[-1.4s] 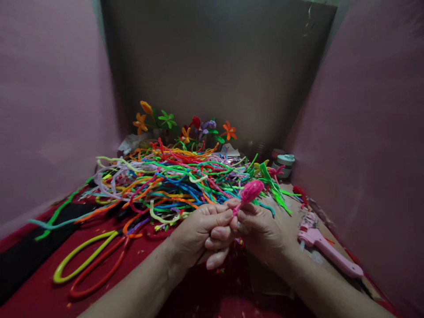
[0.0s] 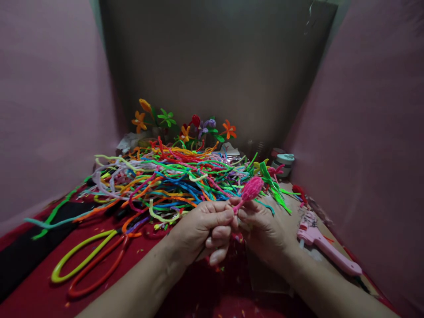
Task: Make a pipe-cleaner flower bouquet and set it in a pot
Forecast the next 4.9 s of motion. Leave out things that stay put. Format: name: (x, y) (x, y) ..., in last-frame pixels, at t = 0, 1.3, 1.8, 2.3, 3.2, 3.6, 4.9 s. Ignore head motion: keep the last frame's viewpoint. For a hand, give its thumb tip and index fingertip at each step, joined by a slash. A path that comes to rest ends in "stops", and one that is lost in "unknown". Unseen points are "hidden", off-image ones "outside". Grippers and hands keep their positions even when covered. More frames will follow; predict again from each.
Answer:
left hand: (234, 213)/(236, 224) (239, 212)/(239, 226) (226, 217)/(231, 221) (234, 210)/(234, 223) (230, 211)/(234, 220) (237, 210)/(239, 223) (236, 208)/(238, 220)

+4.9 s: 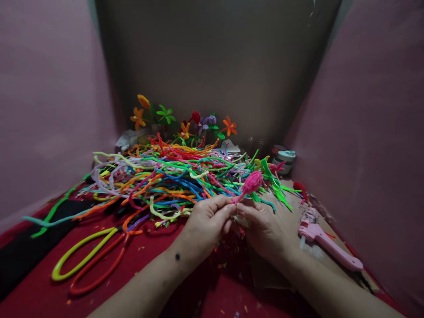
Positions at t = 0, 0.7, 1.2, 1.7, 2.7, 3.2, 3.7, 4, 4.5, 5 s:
left hand: (238, 205)/(240, 216) (239, 212)/(237, 216) (232, 204)/(229, 220) (237, 207)/(239, 216) (229, 210)/(233, 218) (237, 207)/(237, 217) (229, 213)/(232, 214) (228, 214)/(232, 209) (227, 208)/(235, 213) (237, 206)/(237, 211)
right hand: (236, 207)/(233, 208) (237, 204)/(235, 202) (236, 206)/(232, 201) (237, 206)/(232, 199) (234, 207)/(230, 201) (237, 209)/(231, 205) (237, 205)/(235, 203) (237, 204)/(235, 208) (238, 206)/(233, 205) (235, 204)/(227, 194)

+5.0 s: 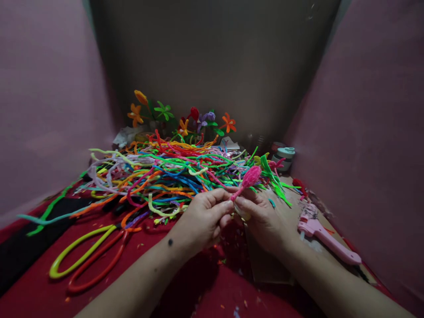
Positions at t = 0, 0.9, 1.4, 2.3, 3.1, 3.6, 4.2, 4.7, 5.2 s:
left hand: (236, 202)/(236, 207) (230, 202)/(229, 217) (235, 203)/(238, 212) (234, 201)/(234, 214) (235, 202)/(236, 214) (230, 204)/(231, 217) (235, 208)/(236, 206) (230, 203)/(231, 212) (236, 204)/(234, 212)
right hand: (234, 200)/(226, 190) (233, 206)/(229, 197) (236, 203)/(230, 198) (235, 201)/(231, 201) (236, 203)/(232, 195) stops

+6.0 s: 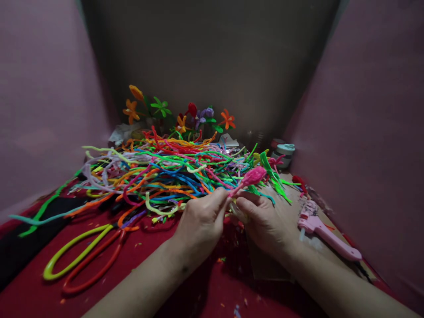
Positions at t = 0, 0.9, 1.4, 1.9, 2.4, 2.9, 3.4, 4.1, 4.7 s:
pink pipe-cleaner flower bud: (246, 181) (247, 185) (249, 186) (249, 183) (250, 184) (248, 183) (250, 184) (252, 189) (252, 184)
left hand: (228, 202)/(231, 211) (237, 201)/(235, 215) (225, 206)/(228, 213) (230, 200)/(228, 215) (238, 202)/(240, 215) (230, 203)/(231, 215) (237, 203)/(237, 215) (224, 202)/(226, 212) (237, 204)/(237, 216)

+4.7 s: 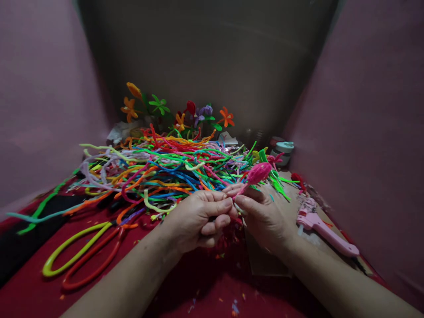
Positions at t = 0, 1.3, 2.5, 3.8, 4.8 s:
pink pipe-cleaner flower bud: (250, 181) (252, 181) (249, 180) (241, 187) (249, 214)
left hand: (235, 201)/(235, 213) (238, 200)/(233, 215) (241, 198)/(240, 213) (235, 191)/(227, 197) (256, 226)/(261, 217)
right hand: (235, 199)/(234, 196) (237, 197)/(230, 189) (234, 198)/(229, 190) (231, 206)/(226, 205) (231, 232)/(227, 237)

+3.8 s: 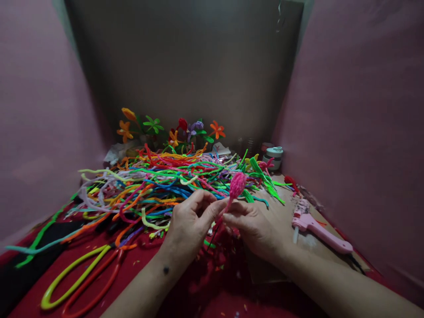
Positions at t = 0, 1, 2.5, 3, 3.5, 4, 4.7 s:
pink pipe-cleaner flower bud: (232, 197) (238, 223) (243, 182) (243, 184) (238, 183) stops
left hand: (226, 202)/(220, 208) (242, 234)/(246, 224) (232, 210)/(226, 198) (223, 206)/(226, 212) (228, 205)/(224, 218) (225, 211)/(228, 220) (225, 209)/(226, 216)
right hand: (223, 216)/(219, 216) (223, 241)/(220, 247) (235, 195)/(230, 198) (235, 195)/(228, 197) (231, 202)/(226, 204) (227, 205)/(225, 205) (233, 205)/(226, 207)

